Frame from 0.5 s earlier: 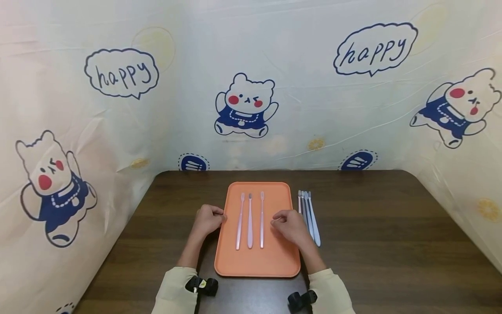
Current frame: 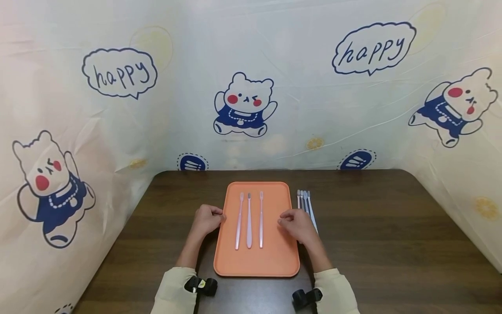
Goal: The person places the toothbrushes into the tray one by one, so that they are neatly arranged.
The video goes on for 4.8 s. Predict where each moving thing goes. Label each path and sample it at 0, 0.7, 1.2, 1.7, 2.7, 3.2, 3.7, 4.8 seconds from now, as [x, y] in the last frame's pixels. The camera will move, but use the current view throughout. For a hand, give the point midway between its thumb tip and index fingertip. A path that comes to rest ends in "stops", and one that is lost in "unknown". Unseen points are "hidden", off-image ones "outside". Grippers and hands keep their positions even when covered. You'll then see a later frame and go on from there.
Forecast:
right hand: [273, 220] [295, 214] [305, 217] [310, 222] [310, 226] [310, 225] [309, 222] [303, 215]

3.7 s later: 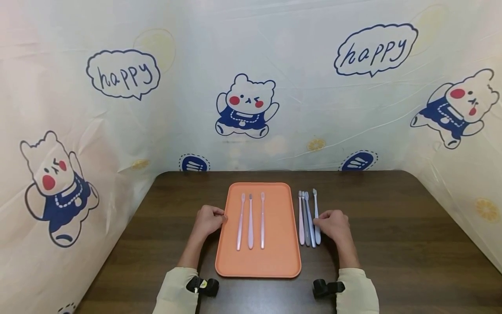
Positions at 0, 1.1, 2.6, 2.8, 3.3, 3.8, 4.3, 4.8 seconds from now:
light blue toothbrush: [317, 216] [310, 210] [288, 214] [283, 215] [274, 217] [270, 219] [266, 221] [263, 222]
right hand: [311, 223] [304, 216] [282, 219] [277, 220] [268, 222] [264, 223] [258, 226] [256, 226]

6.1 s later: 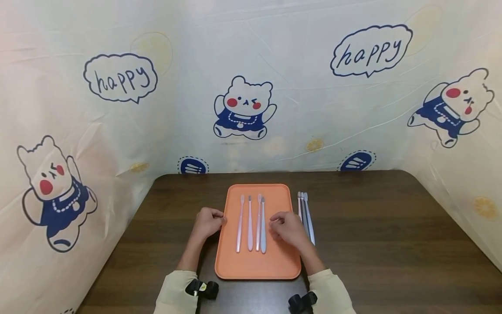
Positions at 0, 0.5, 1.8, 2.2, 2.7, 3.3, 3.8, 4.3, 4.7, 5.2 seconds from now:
right hand: [263, 223] [270, 221] [304, 218] [304, 225] [304, 227] [305, 228] [304, 228] [304, 229] [306, 228] [306, 224]

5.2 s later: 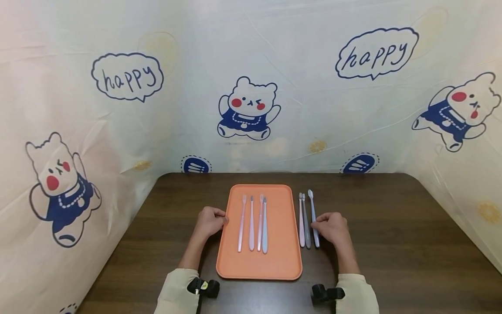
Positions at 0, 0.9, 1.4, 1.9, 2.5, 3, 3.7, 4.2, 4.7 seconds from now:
slim periwinkle toothbrush: [314, 218] [306, 214] [300, 214] [293, 215] [284, 219] [278, 222] [273, 224] stops
right hand: [308, 226] [301, 221] [294, 221] [287, 222] [278, 224] [271, 227] [264, 231] stops

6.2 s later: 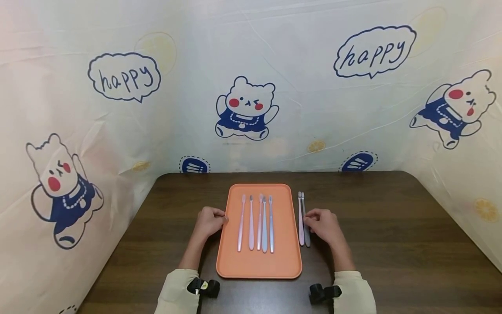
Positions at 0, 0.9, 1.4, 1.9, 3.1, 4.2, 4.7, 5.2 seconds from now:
gray toothbrush: [305, 220] [311, 225] [311, 225] [312, 221] [301, 217] [287, 222] [282, 224] [281, 225]
right hand: [299, 219] [302, 230] [303, 230] [304, 227] [294, 223] [279, 226] [274, 227] [273, 229]

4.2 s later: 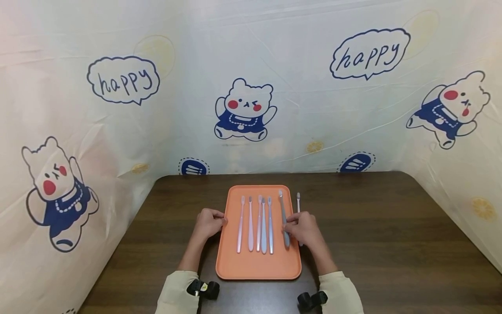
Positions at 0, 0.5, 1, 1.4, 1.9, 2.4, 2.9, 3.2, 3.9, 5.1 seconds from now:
pale pink toothbrush with thick handle: [299, 208] [299, 208] [299, 208] [299, 208] [299, 208] [299, 208] [299, 208] [299, 208] [302, 219] [304, 221]
right hand: [278, 225] [273, 227] [271, 229] [269, 230] [269, 231] [271, 230] [279, 224] [285, 223] [295, 226] [296, 230]

